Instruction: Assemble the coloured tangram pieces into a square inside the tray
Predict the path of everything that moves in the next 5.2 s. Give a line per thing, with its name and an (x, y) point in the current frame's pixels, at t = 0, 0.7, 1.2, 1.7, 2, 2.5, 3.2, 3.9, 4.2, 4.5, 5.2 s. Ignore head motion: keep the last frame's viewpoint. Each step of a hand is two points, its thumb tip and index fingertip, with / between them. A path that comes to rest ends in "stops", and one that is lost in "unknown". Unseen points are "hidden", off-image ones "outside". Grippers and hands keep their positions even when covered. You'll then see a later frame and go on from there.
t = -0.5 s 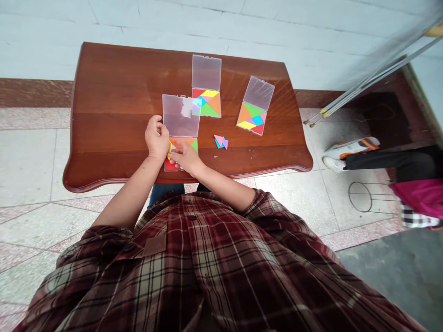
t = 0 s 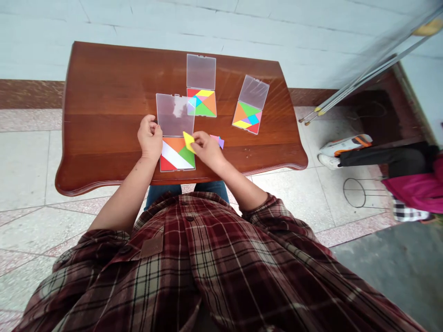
yellow parallelogram tangram piece: (189, 141) (229, 137) (229, 140) (231, 145) stops
large green tangram triangle: (188, 156) (188, 156) (188, 156) (186, 152) (205, 145) (229, 138) stops
large orange tangram triangle: (177, 144) (177, 144) (177, 144) (177, 144) (177, 144) (177, 144) (177, 143) (207, 127) (220, 136) (212, 127) (218, 134)
right hand: (193, 145)/(190, 140) (228, 138)/(228, 135) (232, 138)/(229, 138) (184, 158)/(186, 149) (193, 154)/(189, 142) (231, 138)/(228, 133) (178, 153)/(179, 141) (216, 121)/(210, 124) (231, 130)/(226, 132) (211, 137)/(207, 135) (165, 173)/(170, 159)

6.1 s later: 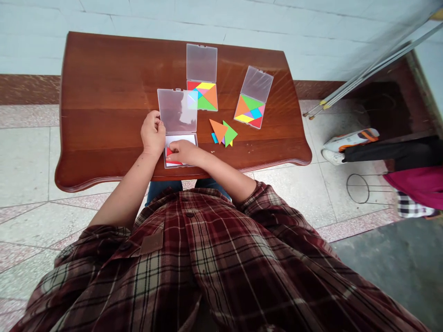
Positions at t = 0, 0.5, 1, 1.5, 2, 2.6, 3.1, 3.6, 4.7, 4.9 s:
red tangram triangle: (171, 155) (190, 143) (182, 149) (192, 137) (193, 141) (189, 144) (190, 139) (188, 138) (192, 138) (192, 138)
left hand: (162, 124)/(161, 116) (164, 122)/(162, 117) (160, 123)/(160, 119) (162, 151)/(161, 139) (165, 158)/(163, 146) (166, 159)/(165, 148) stops
right hand: (168, 158)/(175, 156) (196, 140)/(193, 144) (187, 149)/(182, 149) (195, 139)/(191, 129) (193, 143)/(194, 138) (193, 149)/(192, 145) (194, 145)/(194, 143) (192, 144)/(193, 144) (211, 137)/(220, 124) (214, 136)/(221, 125)

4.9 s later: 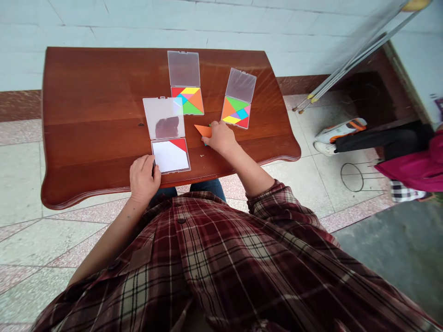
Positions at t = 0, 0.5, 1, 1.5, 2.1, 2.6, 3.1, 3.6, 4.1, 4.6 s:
large orange tangram triangle: (204, 131) (197, 136) (185, 148) (168, 158) (160, 158) (162, 159) (159, 153) (160, 162) stops
left hand: (157, 167)/(156, 157) (154, 167)/(156, 157) (154, 167)/(155, 157) (145, 169)/(151, 158) (146, 170)/(152, 159) (148, 170)/(153, 159) (149, 171)/(154, 159) (149, 170)/(155, 160) (150, 171)/(155, 159) (157, 176)/(154, 163)
right hand: (203, 140)/(210, 128) (198, 145)/(200, 134) (188, 148)/(188, 143) (174, 158)/(174, 159) (162, 171)/(164, 166) (167, 166)/(167, 155) (170, 160)/(169, 158) (169, 162)/(167, 158) (171, 159)/(172, 156) (169, 167)/(167, 156)

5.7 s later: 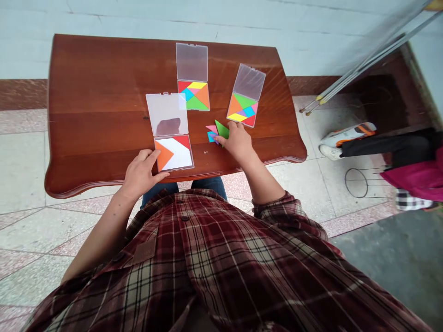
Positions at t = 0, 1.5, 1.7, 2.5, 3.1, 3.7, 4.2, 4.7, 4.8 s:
yellow parallelogram tangram piece: (215, 144) (215, 144) (215, 144) (215, 144) (215, 144) (215, 144) (225, 134) stops
large green tangram triangle: (222, 130) (175, 158) stops
left hand: (166, 172)/(160, 151) (168, 167)/(159, 150) (168, 167)/(160, 150) (168, 167)/(160, 150) (168, 167)/(159, 150) (163, 166)/(162, 157) stops
right hand: (216, 136)/(225, 127) (178, 150)/(172, 153) (178, 152)/(171, 153) (181, 151)/(175, 150) (182, 158)/(174, 151) (202, 146)/(198, 140) (225, 136)/(223, 130) (224, 142)/(223, 132) (223, 140)/(224, 132)

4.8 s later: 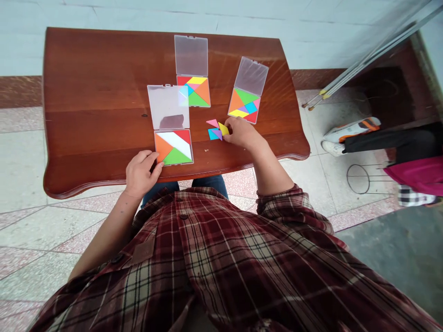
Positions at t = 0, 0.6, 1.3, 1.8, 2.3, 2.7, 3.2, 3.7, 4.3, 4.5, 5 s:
yellow parallelogram tangram piece: (224, 130) (231, 131) (236, 129) (235, 129) (235, 134) (235, 132) (236, 132) (235, 132) (238, 129) (235, 131) (214, 129)
left hand: (161, 163)/(159, 155) (161, 164)/(159, 154) (159, 163)/(158, 153) (154, 162)/(156, 153) (155, 162)/(158, 154) (155, 162)/(158, 155) (152, 160)/(155, 154) (145, 137)/(149, 136) stops
right hand: (223, 138)/(224, 129) (230, 139)/(231, 133) (234, 137)/(236, 130) (233, 138)/(235, 131) (234, 141)/(235, 133) (233, 141)/(235, 134) (234, 138)/(237, 135) (236, 136)/(238, 137) (238, 133)/(240, 135) (235, 134)/(237, 137) (214, 128)/(216, 125)

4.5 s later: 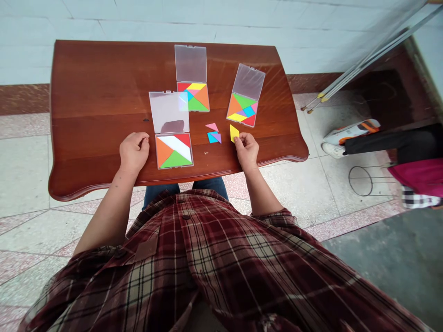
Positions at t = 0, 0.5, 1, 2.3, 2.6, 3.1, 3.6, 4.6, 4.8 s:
yellow parallelogram tangram piece: (234, 134) (214, 132) (179, 141) (170, 143) stops
right hand: (235, 137)/(237, 139) (214, 131)/(216, 129) (184, 143)/(185, 140) (179, 147)/(173, 141) (178, 147)/(174, 142) (177, 147)/(176, 142) (181, 140)/(179, 141) (180, 146)/(183, 145) (179, 139)/(181, 141)

